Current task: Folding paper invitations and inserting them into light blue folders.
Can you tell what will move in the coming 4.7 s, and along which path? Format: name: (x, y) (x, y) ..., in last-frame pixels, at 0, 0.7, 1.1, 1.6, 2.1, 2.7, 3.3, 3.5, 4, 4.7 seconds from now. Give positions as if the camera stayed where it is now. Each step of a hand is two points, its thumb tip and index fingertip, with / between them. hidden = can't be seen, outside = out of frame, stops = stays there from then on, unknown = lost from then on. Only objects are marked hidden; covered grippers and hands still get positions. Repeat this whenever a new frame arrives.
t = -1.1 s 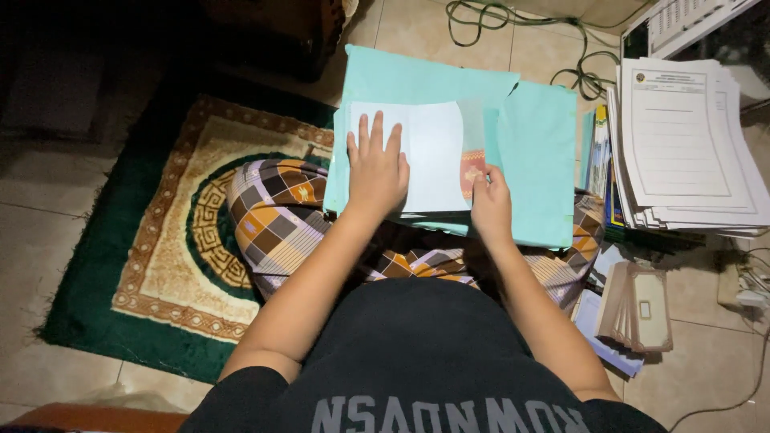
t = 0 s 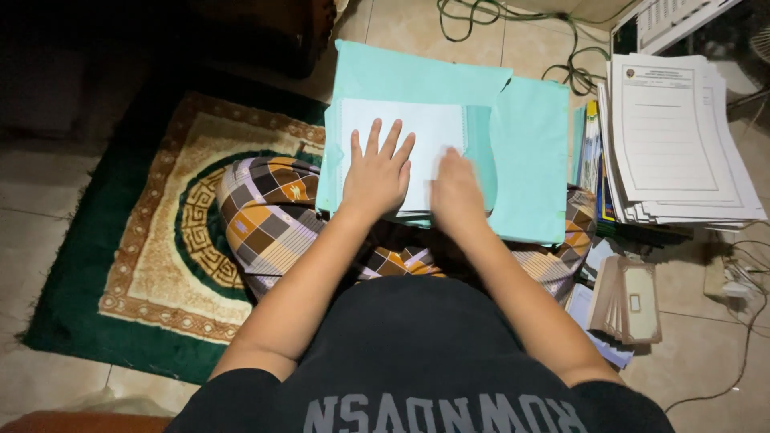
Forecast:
stack of white and teal invitations: (413, 159) (405, 157) (401, 166) (398, 164) (403, 160) (401, 164) (432, 164) (448, 152) (450, 157) (452, 165)
left hand: (408, 163)/(413, 137) (399, 159)/(404, 129) (407, 136)/(399, 105) (409, 136)/(399, 106) (429, 180)/(420, 145) (342, 139)/(316, 128) (357, 141)/(348, 126) (372, 145)/(361, 97) (394, 149)/(400, 111) (384, 158)/(368, 122)
right hand: (436, 181)/(445, 155) (443, 142)/(459, 112) (437, 177)/(451, 145) (436, 139)/(453, 109) (436, 182)/(453, 150) (480, 166)/(488, 153) (498, 159)/(505, 184) (530, 189)/(536, 167) (447, 165)/(451, 114) (502, 174)/(517, 130)

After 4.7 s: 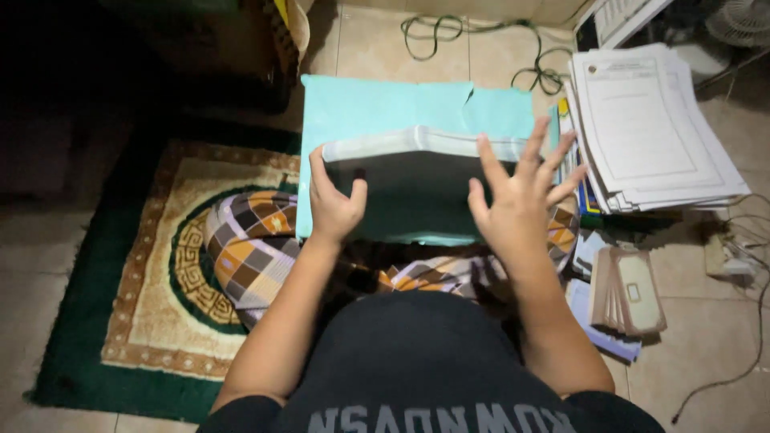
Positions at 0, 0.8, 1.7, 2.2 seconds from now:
left hand: (358, 180)/(338, 148) (363, 189)/(353, 153) (414, 171)/(417, 145) (409, 170)/(414, 143)
right hand: (473, 180)/(478, 137) (502, 194)/(499, 186) (482, 188)/(506, 157) (446, 206)/(463, 175)

